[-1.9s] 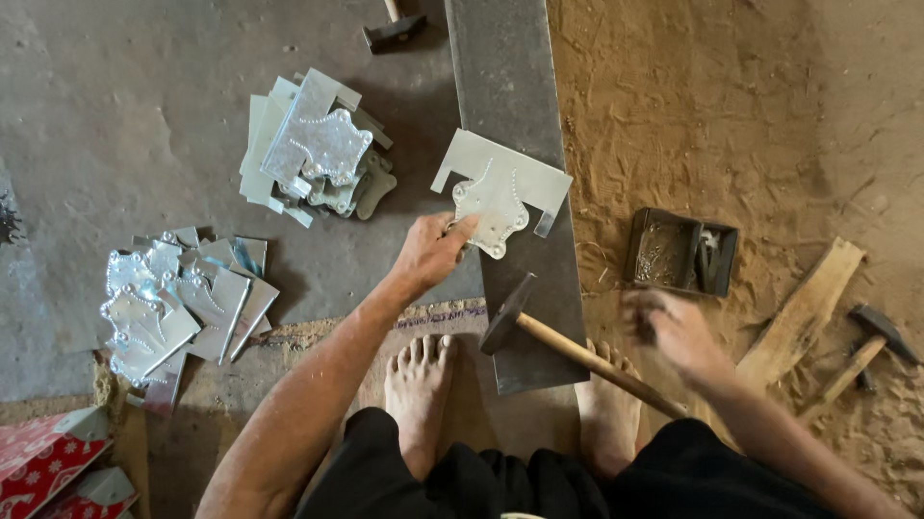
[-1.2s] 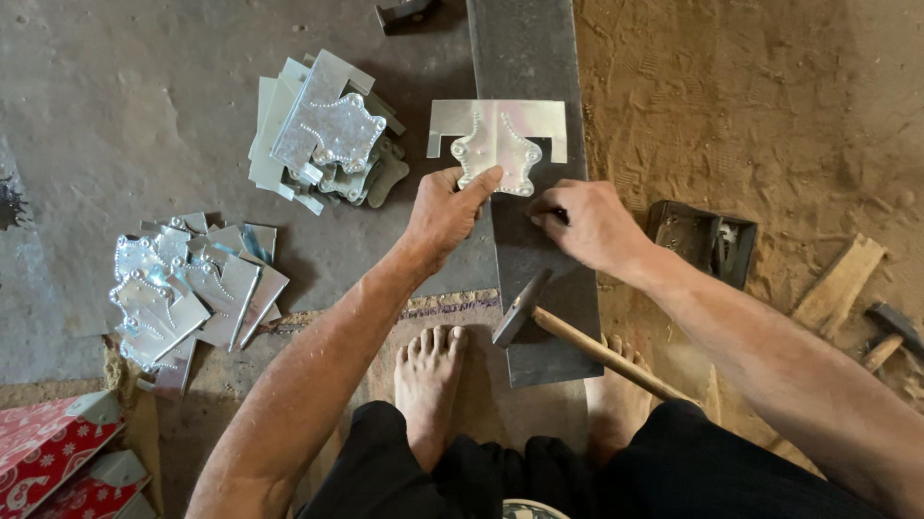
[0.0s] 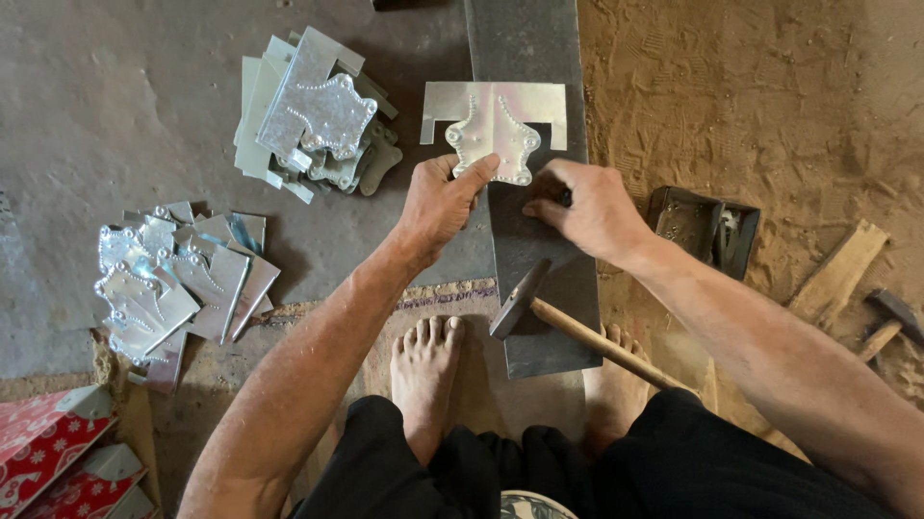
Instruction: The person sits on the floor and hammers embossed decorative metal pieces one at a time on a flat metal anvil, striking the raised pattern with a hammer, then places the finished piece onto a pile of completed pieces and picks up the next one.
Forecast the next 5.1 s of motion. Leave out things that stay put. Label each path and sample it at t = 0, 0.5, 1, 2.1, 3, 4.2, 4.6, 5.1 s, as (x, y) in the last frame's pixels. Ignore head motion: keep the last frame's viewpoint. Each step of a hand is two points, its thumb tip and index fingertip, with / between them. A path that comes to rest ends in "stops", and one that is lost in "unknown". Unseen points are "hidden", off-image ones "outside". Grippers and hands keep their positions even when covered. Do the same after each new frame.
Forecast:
wooden-handled hammer: (564, 323) (564, 323) (607, 284) hidden outside stops
embossed metal plate: (494, 125) (523, 120) (535, 111) outside outside outside stops
embossed metal plate: (147, 307) (147, 307) (147, 307) (147, 307) (147, 307) outside outside outside
left hand: (500, 156)/(495, 181) (527, 158)/(526, 157) (544, 160)/(531, 163) outside outside outside outside unknown
right hand: (491, 192)/(501, 178) (560, 173)/(565, 177) (655, 306)/(689, 309) unknown

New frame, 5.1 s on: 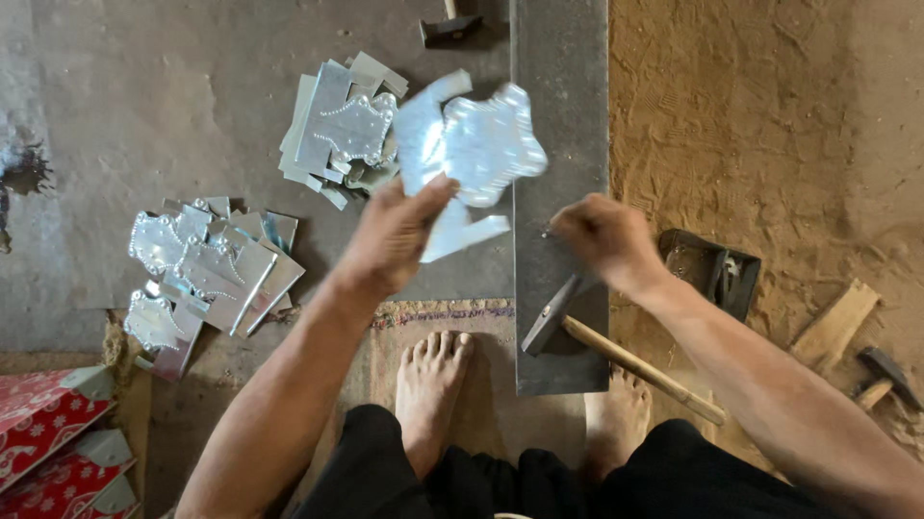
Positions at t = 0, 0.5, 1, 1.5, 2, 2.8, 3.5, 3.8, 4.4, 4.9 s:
wooden-handled hammer: (598, 342) (587, 340) (630, 280) (620, 280) (698, 263) (579, 339) (579, 339) (579, 339) (573, 326) (630, 264)
embossed metal plate: (465, 159) (510, 205) (511, 207) (520, 205) (518, 206) (487, 199) (485, 193) (501, 186) (507, 195) (518, 190)
left hand: (440, 192)/(451, 190) (517, 222)/(512, 212) (520, 229)/(503, 219) (524, 227)/(505, 222) (525, 223)/(503, 209) (484, 202)/(463, 153) (513, 214)/(458, 153) (521, 210)/(476, 139) (525, 221)/(489, 146) (532, 222)/(510, 147)
right hand: (570, 231)/(569, 229) (618, 365)/(648, 361) (654, 334)/(669, 341) (643, 315)/(647, 313) (674, 312)/(678, 314) (649, 320)/(632, 305) (582, 233)/(576, 236) (564, 235)/(571, 219) (603, 354)/(630, 347) (636, 304)/(650, 312)

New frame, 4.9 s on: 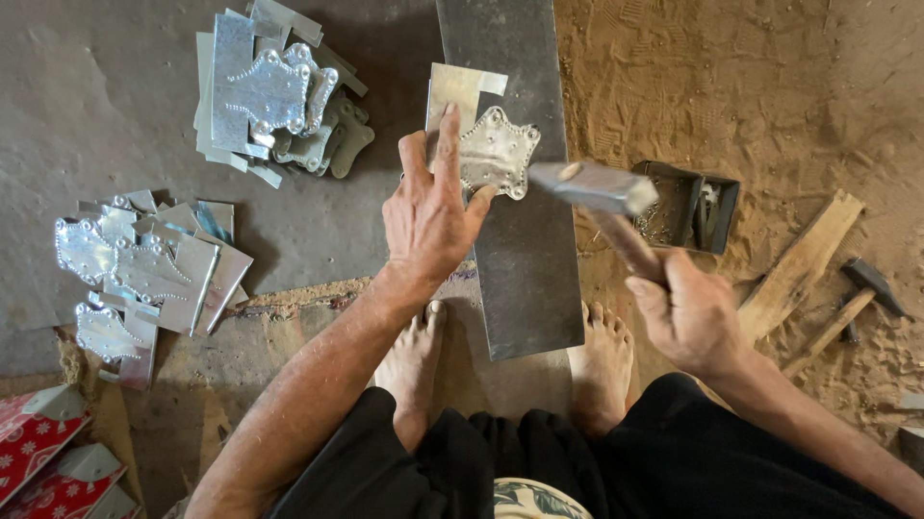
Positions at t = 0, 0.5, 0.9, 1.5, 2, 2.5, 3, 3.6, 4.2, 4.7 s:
wooden-handled hammer: (618, 231) (573, 221) (571, 227) (599, 238) (581, 251) (543, 318) (543, 318) (543, 318) (569, 257) (574, 217)
left hand: (494, 194)/(446, 105) (489, 193)/(450, 107) (488, 197)/(449, 111) (489, 198)/(451, 111) (481, 197)/(466, 99) (459, 188)/(446, 170) (444, 157)/(451, 164) (487, 165)/(478, 166) (482, 173)/(467, 166) (486, 175)/(470, 168)
right hand: (629, 278)/(646, 284) (612, 277)/(632, 272) (610, 276)/(633, 275) (615, 299)/(602, 290) (600, 299)/(622, 299) (633, 285)/(614, 273) (576, 226)/(563, 224) (565, 257)/(572, 258) (611, 306)/(631, 311) (616, 274)/(645, 278)

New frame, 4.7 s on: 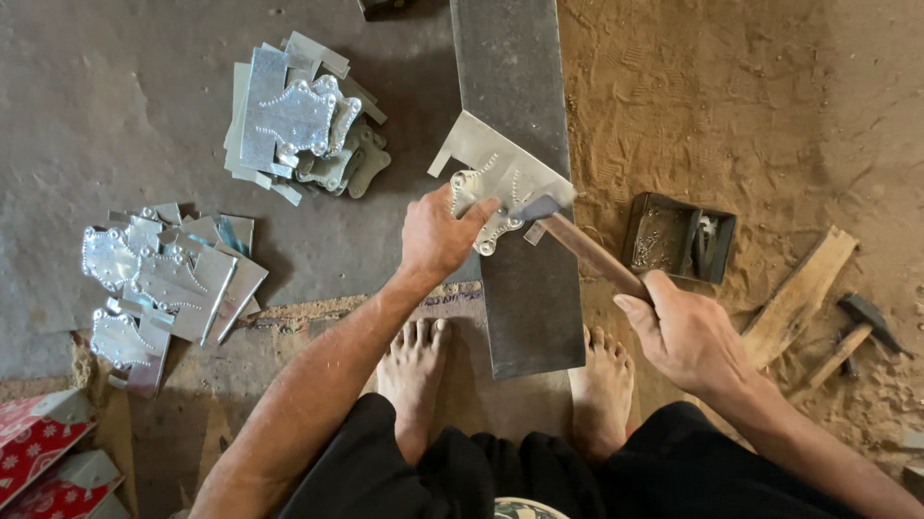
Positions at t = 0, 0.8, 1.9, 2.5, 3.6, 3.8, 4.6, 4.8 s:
wooden-handled hammer: (580, 245) (569, 251) (550, 338) (550, 338) (545, 337) (563, 311) (666, 225) (666, 274)
embossed metal plate: (498, 182) (501, 179) (498, 189) (483, 138) (494, 156) (494, 153) (502, 150) (502, 150)
left hand: (495, 202)/(480, 195) (499, 202)/(480, 199) (473, 210)/(456, 224) (480, 167)/(475, 199) (498, 201)/(487, 195) (498, 200)/(484, 196) (501, 201)/(480, 205) (503, 198)/(482, 204)
right hand: (621, 302)/(649, 306) (621, 311)/(638, 315) (638, 304)/(615, 293) (560, 235)/(560, 237) (593, 362)/(613, 341) (606, 352)/(623, 351) (654, 292)/(660, 304) (630, 305)/(643, 300)

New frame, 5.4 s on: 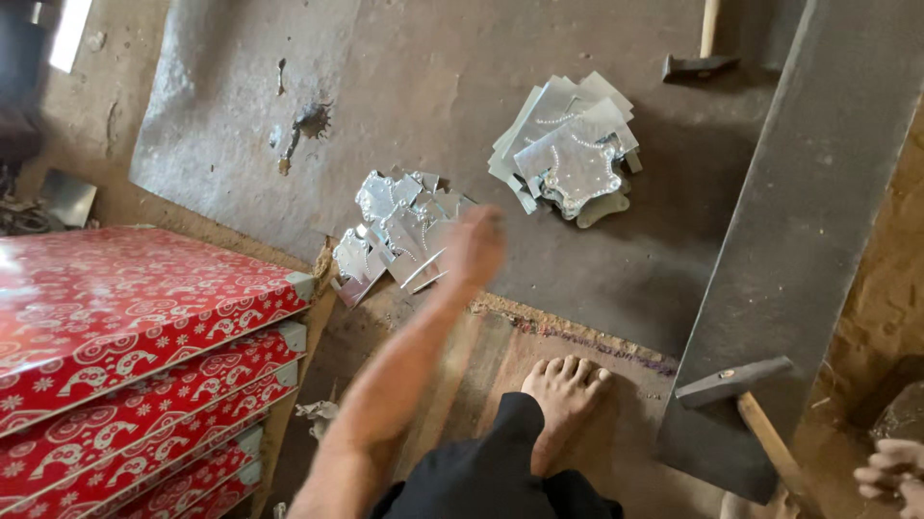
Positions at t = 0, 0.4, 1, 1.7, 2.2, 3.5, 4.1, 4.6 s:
wooden-handled hammer: (761, 425) (761, 425) (761, 425) (761, 443) (852, 391) (816, 405) (769, 471) (769, 471)
embossed metal plate: (411, 245) (414, 240) (489, 158) (736, 267) (734, 266) (742, 262) (736, 260) (745, 251)
left hand: (505, 233)/(503, 213) (418, 273)/(420, 214) (475, 194)/(478, 194) (728, 288)/(722, 267) (727, 288)/(709, 267) (730, 285)/(708, 258) (732, 296)/(696, 221) (744, 292)/(703, 206)
right hand: (862, 450)/(854, 440) (883, 444)/(865, 423) (770, 317)/(777, 310) (782, 498)/(834, 500) (873, 477)/(888, 478) (820, 473)/(850, 493) (870, 469)/(848, 449) (852, 384)/(841, 386)

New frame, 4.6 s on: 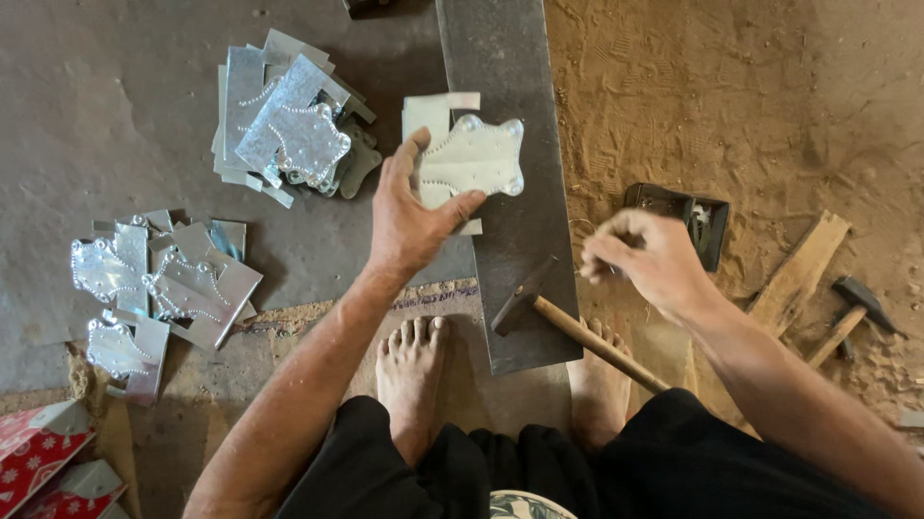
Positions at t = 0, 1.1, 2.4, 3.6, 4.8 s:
wooden-handled hammer: (567, 326) (565, 312) (684, 224) (548, 324) (548, 324)
embossed metal plate: (462, 160) (474, 175) (481, 167) (468, 192) (451, 149)
left hand: (480, 196)/(418, 132) (493, 217)/(440, 143) (489, 221)/(452, 145) (458, 214)/(455, 213) (445, 162)/(447, 164)
right hand: (583, 231)/(579, 236) (596, 338)/(624, 335) (641, 291)/(647, 295) (647, 235)/(643, 224) (575, 207)/(578, 209)

